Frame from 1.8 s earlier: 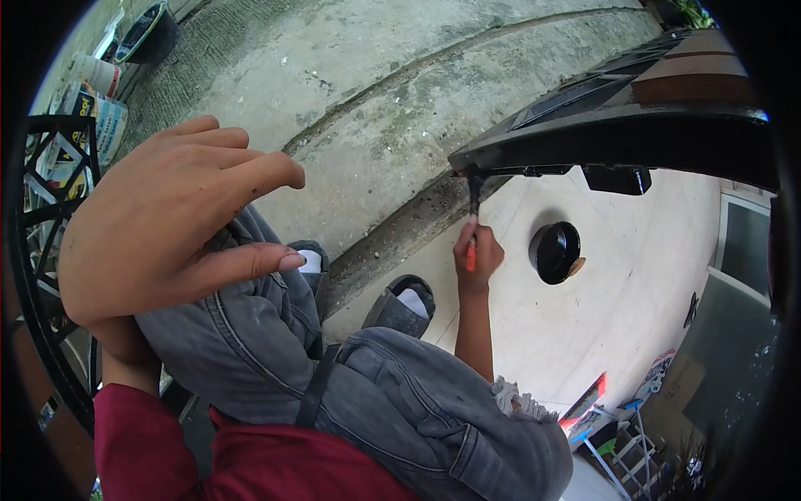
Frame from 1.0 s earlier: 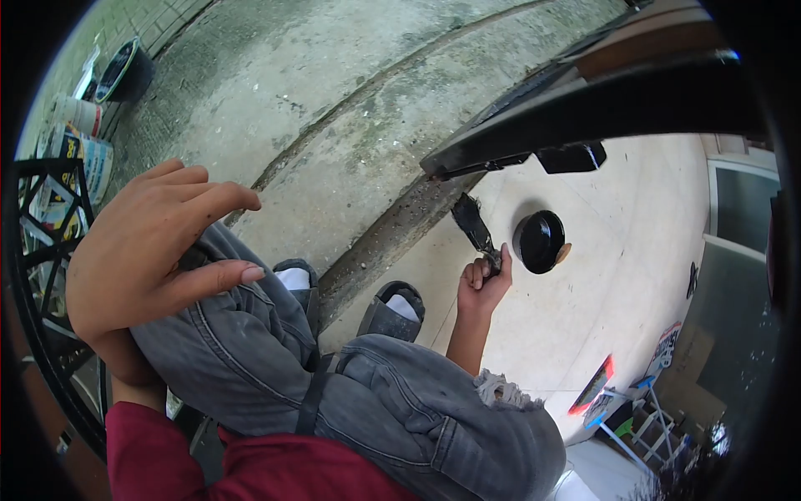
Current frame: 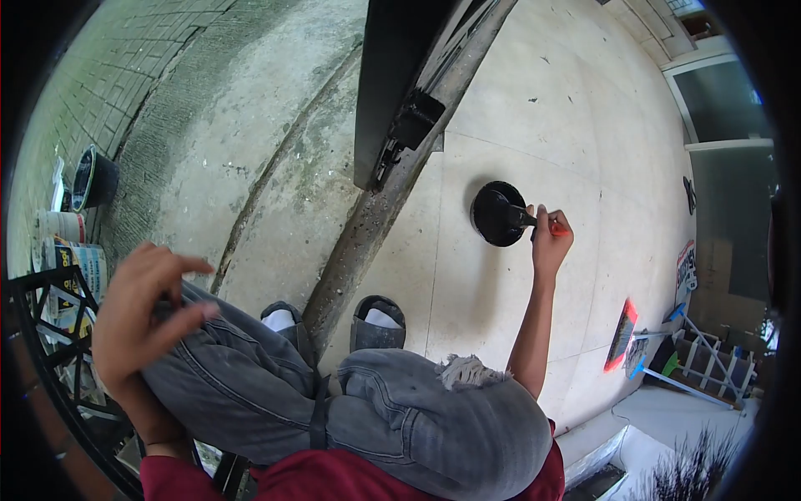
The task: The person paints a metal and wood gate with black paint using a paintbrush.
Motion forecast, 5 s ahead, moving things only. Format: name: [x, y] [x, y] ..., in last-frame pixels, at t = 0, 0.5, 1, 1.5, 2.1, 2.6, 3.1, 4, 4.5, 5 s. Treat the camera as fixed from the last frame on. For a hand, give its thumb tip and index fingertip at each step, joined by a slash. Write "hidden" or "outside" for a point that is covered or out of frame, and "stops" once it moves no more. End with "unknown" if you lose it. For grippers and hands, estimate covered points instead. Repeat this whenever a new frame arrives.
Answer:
paintbrush with orange handle tip: [528, 220] [526, 237] [520, 234] [511, 234] [520, 240] [514, 238] [380, 249] [357, 213] [356, 212] [346, 223]
left hand: [217, 331]/[206, 280] outside outside outside outside [225, 447]/[254, 425] [209, 435]/[224, 427] [230, 404]/[250, 402] [244, 431]/[263, 426] [248, 446]/[264, 438]
right hand: [532, 204]/[531, 223] [539, 221]/[536, 241] [526, 220]/[527, 240] [523, 223]/[524, 244] [530, 239]/[526, 257] [535, 238]/[528, 255] [384, 262]/[387, 256] [358, 215]/[360, 221] [356, 218]/[361, 230] [348, 229]/[351, 234]

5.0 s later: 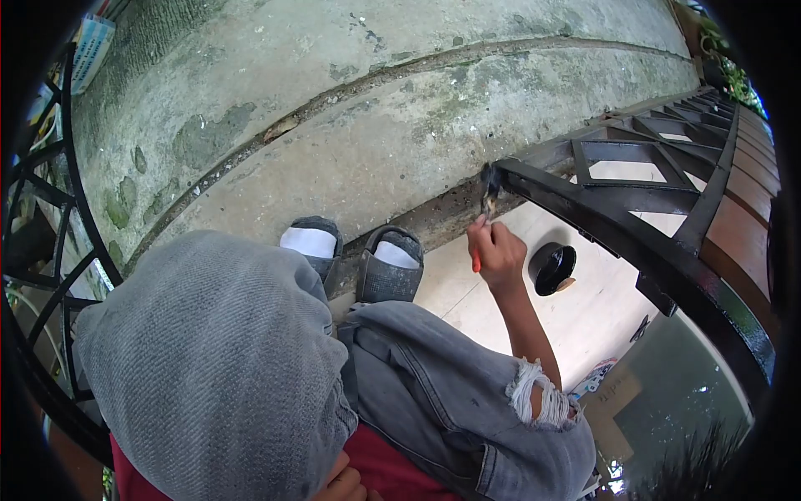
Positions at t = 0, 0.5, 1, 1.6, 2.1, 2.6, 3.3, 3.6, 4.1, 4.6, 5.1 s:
paintbrush with orange handle tip: [484, 214] [491, 208] [519, 234] [519, 240] [533, 240] [545, 248] [548, 257] [559, 262] [573, 285] [601, 303] [602, 242]
left hand: [300, 448]/[329, 442] [312, 459]/[341, 451] [326, 484]/[356, 471] outside/[335, 492] [341, 500]/[369, 484] [320, 497]/[353, 487] outside outside [378, 482]/[433, 460] [378, 460]/[418, 431] [459, 437]/[489, 395]
right hand: [480, 220]/[484, 231] [480, 219]/[484, 219] [520, 234]/[520, 258] [525, 240]/[522, 263] [550, 245]/[543, 262] [566, 263]/[556, 277] [568, 268]/[555, 284] [577, 270]/[565, 285] [587, 296]/[574, 313] [614, 308]/[599, 321] [621, 241]/[617, 245]

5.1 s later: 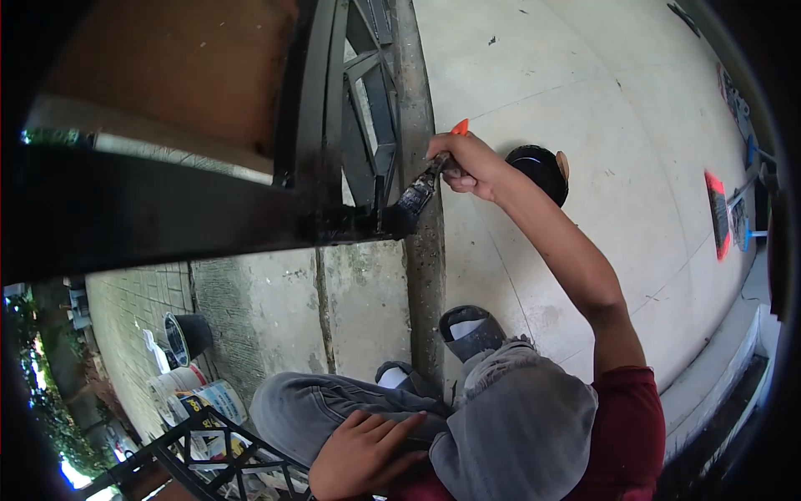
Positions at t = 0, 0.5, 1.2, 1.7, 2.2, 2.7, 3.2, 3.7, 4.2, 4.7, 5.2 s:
paintbrush with orange handle tip: [427, 180] [442, 159] [409, 140] [456, 158] [413, 157] [490, 193] [524, 161] [471, 200] [545, 185] [511, 176] [573, 152]
left hand: [418, 456]/[423, 413] [416, 399]/[409, 358] [405, 377]/[399, 342] [408, 386]/[399, 349] [409, 393]/[398, 357] [410, 390]/[403, 353] [398, 387]/[380, 393] unknown
right hand: [436, 143]/[441, 150] [453, 128]/[459, 139] [403, 117]/[410, 132] [465, 132]/[467, 147] [436, 132]/[438, 149] [511, 165]/[512, 184] [543, 140]/[551, 156] [495, 178]/[504, 190] [565, 166]/[575, 184] [518, 162]/[522, 158] [582, 145]/[588, 144]

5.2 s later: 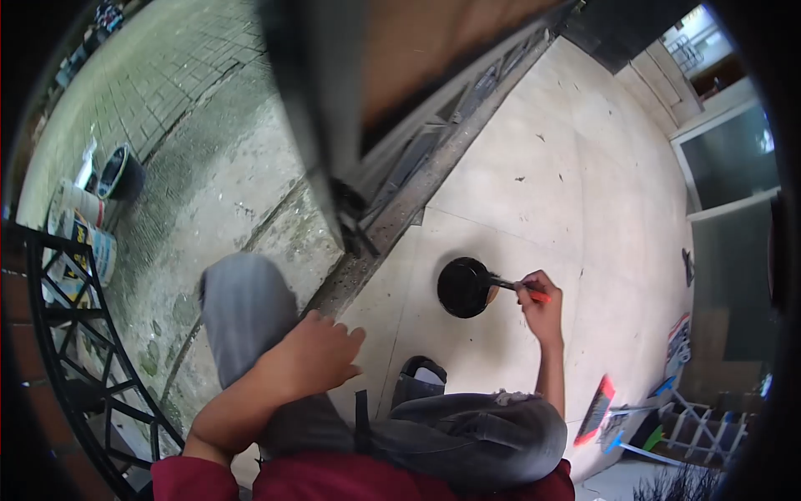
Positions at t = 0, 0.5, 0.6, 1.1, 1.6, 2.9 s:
paintbrush with orange handle tip: [507, 284] [504, 289] [510, 282] [496, 285] [495, 304] [480, 239]
left hand: [362, 376]/[354, 343] [433, 412]/[421, 374] [425, 396]/[415, 361] [388, 415]/[388, 371] [393, 427]/[394, 382] [363, 448]/[347, 420]
right hand: [516, 284]/[521, 287] [513, 276]/[517, 290] [519, 275]/[521, 288] [502, 274]/[503, 285] [524, 305]/[518, 314] [499, 243]/[495, 242]

